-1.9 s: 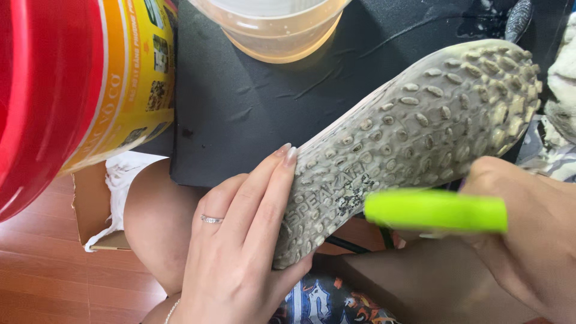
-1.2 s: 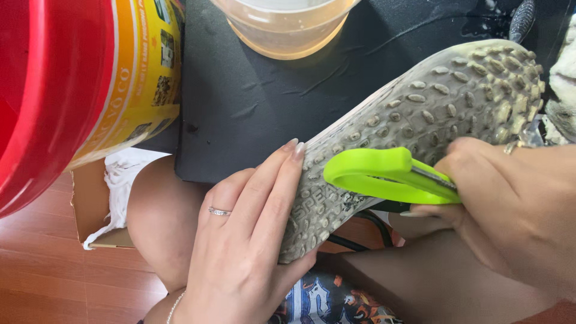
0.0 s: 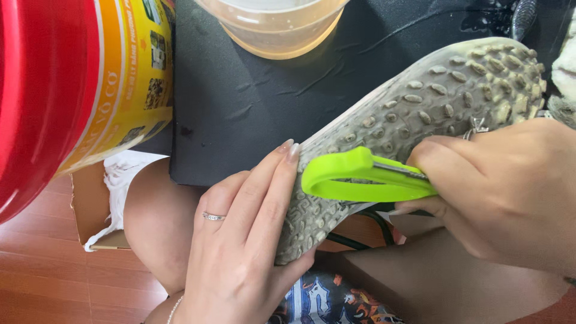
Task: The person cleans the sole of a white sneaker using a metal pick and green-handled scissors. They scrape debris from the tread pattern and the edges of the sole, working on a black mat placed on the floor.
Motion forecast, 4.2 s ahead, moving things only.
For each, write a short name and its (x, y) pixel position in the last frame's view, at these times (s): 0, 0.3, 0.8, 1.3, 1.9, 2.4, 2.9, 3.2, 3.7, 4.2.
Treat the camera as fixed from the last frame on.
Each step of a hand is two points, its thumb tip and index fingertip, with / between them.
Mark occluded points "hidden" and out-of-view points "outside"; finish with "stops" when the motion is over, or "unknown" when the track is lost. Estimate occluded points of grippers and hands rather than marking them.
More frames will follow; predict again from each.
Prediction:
white sneaker with studded sole: (407, 133) (414, 124) (406, 142) (408, 123) (409, 142) (402, 144) (391, 157) (403, 170) (406, 176) (407, 174)
green-handled scissors: (405, 184) (413, 198) (423, 209) (439, 212) (382, 245) (488, 236) (474, 288) (466, 283) (463, 280) (463, 286)
left hand: (299, 256)/(288, 155) (300, 255)/(287, 153) (301, 256)/(288, 153) (302, 258)/(288, 153) (303, 259)/(290, 160) (301, 263)/(294, 173) (305, 254)/(316, 233) (312, 275)/(293, 224) (324, 257)/(296, 229) (331, 252)/(298, 230)
right hand: (407, 216)/(424, 174) (408, 222)/(436, 192) (398, 225)/(415, 204) (412, 228)/(433, 202) (431, 255)/(438, 232) (439, 233)/(459, 213) (468, 283)/(447, 262) (465, 270)/(425, 261) (463, 274)/(413, 257) (472, 283)/(413, 273)

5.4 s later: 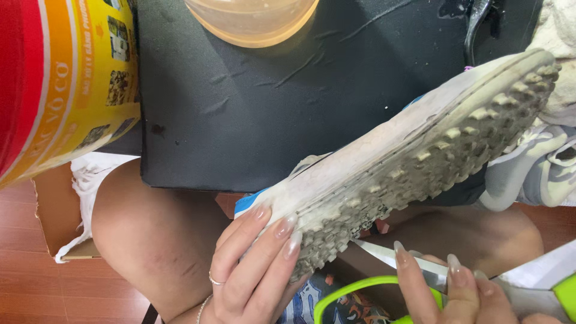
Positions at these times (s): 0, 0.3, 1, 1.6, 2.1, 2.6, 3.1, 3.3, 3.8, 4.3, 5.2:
green-handled scissors: (464, 288) (462, 282) (461, 281) (463, 282) (463, 279) (458, 285) (461, 272) (456, 284) (459, 275) (455, 278) (462, 282)
left hand: (309, 246)/(292, 238) (311, 249)/(290, 239) (311, 245)/(292, 237) (315, 257)/(291, 245) (310, 257)/(291, 245) (311, 252)/(292, 247) (306, 245)/(293, 248) (307, 243)/(292, 247) (302, 241)/(294, 247) (303, 242)/(295, 246) (311, 251)/(294, 248)
right hand: (450, 283)/(405, 259) (452, 274)/(410, 260) (456, 269)/(411, 260) (465, 267)/(412, 262) (458, 271)/(414, 262) (456, 273)/(407, 267) (476, 264)/(418, 255) (470, 262)/(404, 256) (479, 261)/(416, 250) (475, 263)/(413, 257) (475, 261)/(416, 256)

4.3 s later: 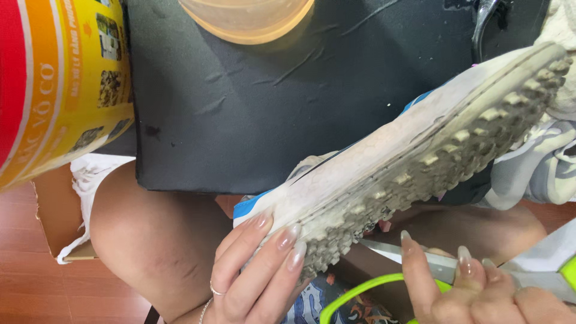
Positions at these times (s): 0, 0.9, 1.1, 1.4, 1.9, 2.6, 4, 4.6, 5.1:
white sneaker with studded sole: (407, 162) (407, 164) (407, 163) (405, 163) (409, 162) (405, 160) (401, 155) (404, 150) (406, 149)
green-handled scissors: (459, 277) (467, 282) (461, 276) (462, 282) (471, 269) (465, 270) (463, 264) (465, 262) (459, 248)
left hand: (304, 242)/(294, 247) (312, 251)/(293, 248) (310, 248)/(292, 250) (310, 252)/(291, 250) (313, 252)/(295, 247) (316, 260)/(292, 248) (314, 264)/(283, 237) (317, 253)/(274, 200) (320, 254)/(282, 192)
right hand: (480, 262)/(416, 256) (479, 260)/(419, 255) (480, 264)/(417, 262) (480, 259)/(417, 256) (479, 255)/(427, 252) (477, 260)/(419, 258) (471, 257)/(419, 251) (421, 265)/(439, 245) (420, 264)/(423, 236)

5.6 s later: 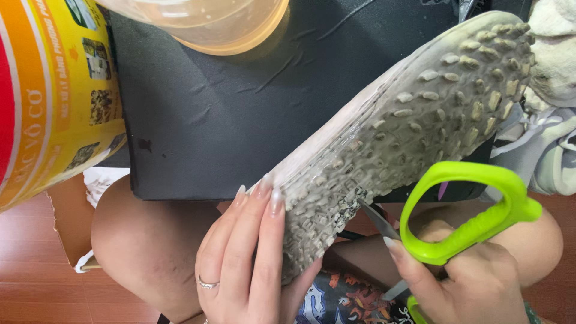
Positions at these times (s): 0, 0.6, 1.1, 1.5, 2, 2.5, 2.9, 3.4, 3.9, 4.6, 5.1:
white sneaker with studded sole: (392, 144) (391, 144) (387, 139) (390, 141) (390, 140) (394, 138) (386, 138) (384, 141) (386, 139) (384, 131) (382, 129)
green-handled scissors: (432, 252) (441, 271) (420, 248) (437, 260) (428, 233) (415, 244) (425, 246) (419, 247) (415, 251) (395, 248) (386, 233)
left hand: (309, 245)/(273, 199) (314, 239)/(283, 209) (309, 250)/(269, 203) (307, 250)/(267, 208) (309, 247)/(270, 201) (307, 247)/(264, 201) (306, 243)/(261, 199) (307, 241)/(275, 195) (306, 240)/(272, 195) (308, 232)/(269, 194) (308, 235)/(266, 197)
right hand: (396, 250)/(409, 236) (406, 267)/(415, 260) (390, 246)/(403, 250) (408, 257)/(416, 239) (422, 257)/(415, 213) (380, 233)/(397, 244) (388, 236)/(404, 246) (387, 244)/(388, 241) (384, 246)/(389, 237) (362, 230)/(372, 242) (358, 223)/(361, 238)

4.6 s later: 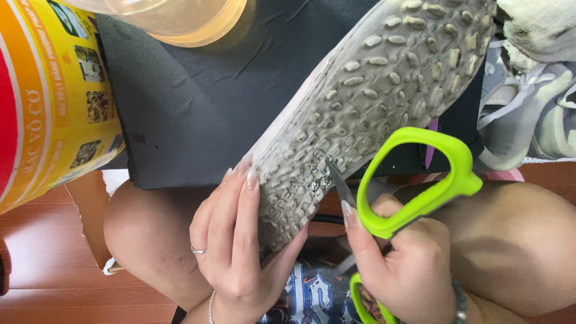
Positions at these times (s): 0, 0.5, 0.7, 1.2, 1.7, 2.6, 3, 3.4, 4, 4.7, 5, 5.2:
white sneaker with studded sole: (360, 112) (359, 111) (358, 113) (362, 118) (361, 116) (366, 114) (363, 118) (359, 115) (365, 112) (359, 107) (355, 105) (351, 104)
green-handled scissors: (383, 229) (376, 216) (393, 223) (384, 225) (381, 231) (377, 242) (372, 247) (383, 239) (380, 253) (387, 243) (374, 235) (369, 229)
left hand: (297, 217)/(249, 177) (296, 220)/(245, 179) (296, 221)/(245, 180) (299, 224)/(250, 184) (299, 222)/(247, 182) (300, 224)/(253, 186) (299, 225)/(253, 187) (299, 224)/(248, 186) (300, 224)/(251, 184) (301, 224)/(248, 180) (297, 217)/(244, 176) (295, 217)/(237, 175)
right hand: (350, 213)/(361, 225) (346, 207)/(352, 223) (364, 214)/(364, 227) (354, 215)/(361, 226) (353, 207)/(366, 227) (348, 227)/(355, 233) (343, 232)/(351, 240) (356, 223)/(367, 234) (351, 247)/(358, 251) (360, 245)/(358, 233) (346, 230)/(341, 229) (342, 226)/(339, 230)

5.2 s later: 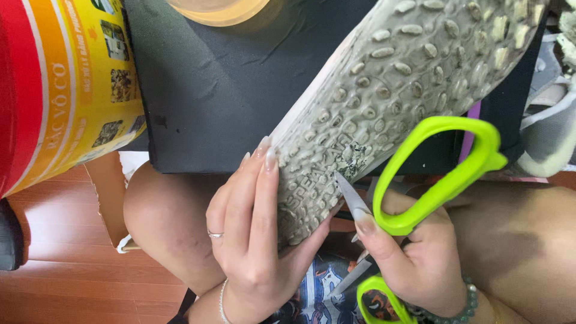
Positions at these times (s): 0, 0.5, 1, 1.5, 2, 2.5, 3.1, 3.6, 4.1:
white sneaker with studded sole: (389, 90) (399, 95) (387, 101) (380, 106) (388, 103) (392, 105) (392, 98) (386, 100) (384, 97)
green-handled scissors: (394, 225) (421, 230) (379, 249) (400, 245) (408, 238) (413, 236) (407, 241) (404, 237) (401, 234)
left hand: (317, 208)/(264, 159) (323, 213)/(277, 169) (328, 200)/(275, 171) (328, 225)/(255, 180) (319, 216)/(263, 175) (321, 224)/(267, 176) stops
right hand: (366, 220)/(361, 225) (387, 233)/(387, 227) (349, 227)/(347, 232) (367, 229)/(374, 244) (374, 221)/(393, 237) (376, 217)/(387, 217) (371, 216)/(386, 230) (368, 211)/(386, 220) (367, 210)/(385, 221)

